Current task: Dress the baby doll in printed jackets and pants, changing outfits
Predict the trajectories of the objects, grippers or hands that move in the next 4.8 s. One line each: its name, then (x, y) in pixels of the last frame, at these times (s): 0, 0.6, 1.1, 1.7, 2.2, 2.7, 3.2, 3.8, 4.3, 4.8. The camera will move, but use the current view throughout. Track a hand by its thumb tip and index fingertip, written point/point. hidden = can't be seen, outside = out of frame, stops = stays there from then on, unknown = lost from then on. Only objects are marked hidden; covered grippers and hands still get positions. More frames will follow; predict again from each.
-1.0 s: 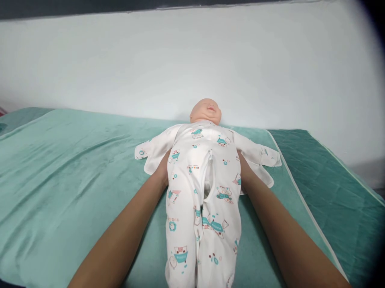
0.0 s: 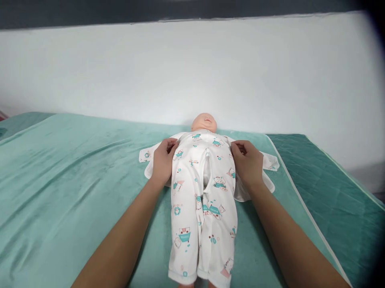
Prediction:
white printed baby pants: (203, 190) (202, 188) (202, 186) (202, 189) (200, 198) (202, 206) (201, 214) (199, 209) (201, 217) (203, 202)
left hand: (179, 145)/(178, 141) (198, 136)/(192, 138) (193, 133)/(195, 133) (171, 183)/(176, 171) (163, 231)/(173, 232) (167, 280)/(171, 276) (149, 280)/(153, 270) outside outside (167, 212)/(175, 200)
right hand: (232, 145)/(230, 145) (216, 140)/(219, 145) (217, 135)/(215, 136) (239, 187)/(235, 171) (199, 283)/(197, 267) outside/(186, 280) outside/(226, 286) outside outside (245, 236)/(241, 216)

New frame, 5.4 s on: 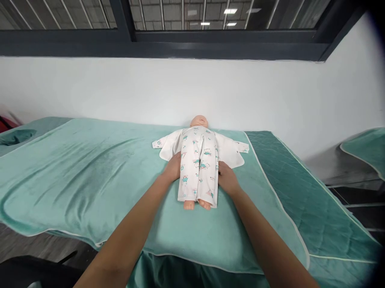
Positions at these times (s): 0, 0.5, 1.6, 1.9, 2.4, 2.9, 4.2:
white printed baby jacket: (174, 142) (174, 142) (175, 147) (174, 148) (199, 144) (198, 147) (200, 148)
left hand: (192, 162)/(192, 151) (183, 164)/(185, 168) (168, 159)/(167, 156) (166, 156)/(158, 154) (165, 154)/(164, 157) (164, 154)/(164, 158) (191, 163)/(192, 157)
right hand: (213, 170)/(208, 171) (214, 169)/(210, 171) (236, 161)/(240, 157) (237, 160)/(243, 162) (203, 158)/(200, 159) (214, 160)/(214, 168) (218, 156)/(220, 166)

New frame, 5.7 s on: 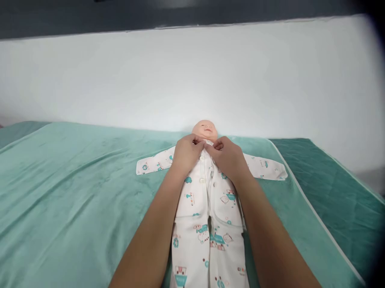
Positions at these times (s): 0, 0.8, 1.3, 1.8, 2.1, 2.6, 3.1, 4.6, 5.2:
left hand: (203, 143)/(204, 145) (206, 138)/(207, 140) (207, 139)/(207, 141) (206, 139)/(208, 138) (208, 143)/(208, 137) (208, 146)/(209, 140) (202, 143)/(212, 141) (193, 155)/(203, 154) (203, 160)/(203, 161)
right hand: (207, 145)/(214, 149) (213, 138)/(209, 140) (212, 141)/(207, 143) (209, 147)/(208, 143) (208, 148)/(208, 142) (212, 144)/(213, 148) (215, 140)/(212, 148) (212, 170)/(211, 155) (209, 170)/(214, 171)

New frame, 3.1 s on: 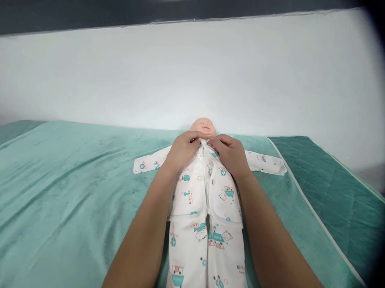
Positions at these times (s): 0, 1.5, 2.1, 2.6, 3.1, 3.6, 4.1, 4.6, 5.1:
left hand: (199, 141)/(209, 139) (190, 153)/(200, 151) (200, 158)/(200, 158) (202, 160)/(203, 162) (202, 160)/(203, 164) (201, 160)/(203, 166) (201, 161)/(204, 167) (205, 162)/(206, 167) (201, 168)/(205, 168)
right hand: (212, 138)/(209, 145) (209, 167)/(208, 153) (206, 168)/(211, 169) (211, 167)/(212, 169) (213, 163)/(212, 168) (208, 168)/(207, 171) (208, 171)/(210, 166) (207, 171)/(209, 164) (206, 174)/(207, 164)

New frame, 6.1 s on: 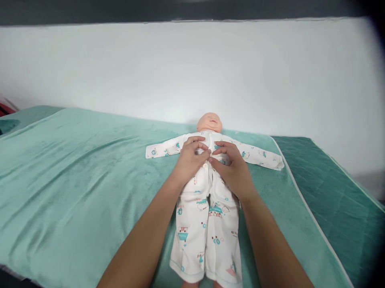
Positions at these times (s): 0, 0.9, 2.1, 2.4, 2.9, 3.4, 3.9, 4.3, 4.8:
left hand: (209, 151)/(210, 154) (208, 155)/(211, 156) (206, 160)/(206, 160) (209, 170)/(206, 170) (216, 165)/(210, 168) (214, 162)/(210, 165) (215, 164)/(210, 168) stops
right hand: (213, 158)/(215, 155) (215, 157)/(215, 156) (216, 172)/(221, 172) (216, 178)/(218, 176) (219, 169)/(224, 176) (217, 161)/(219, 170) (213, 161)/(215, 173) (213, 160)/(214, 171) (216, 159)/(216, 169)

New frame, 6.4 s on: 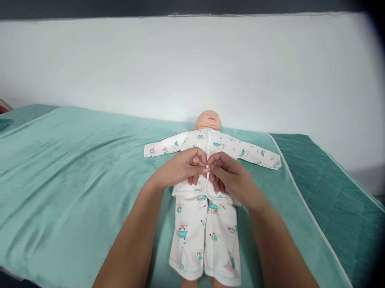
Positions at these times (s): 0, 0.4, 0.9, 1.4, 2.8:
left hand: (211, 170)/(205, 166) (190, 141)/(190, 140) (185, 140)/(187, 133) (153, 159)/(151, 145) (150, 175)/(152, 162)
right hand: (210, 165)/(208, 166) (230, 152)/(227, 145) (232, 147)/(228, 139) (261, 166)/(270, 156) (266, 182)/(273, 169)

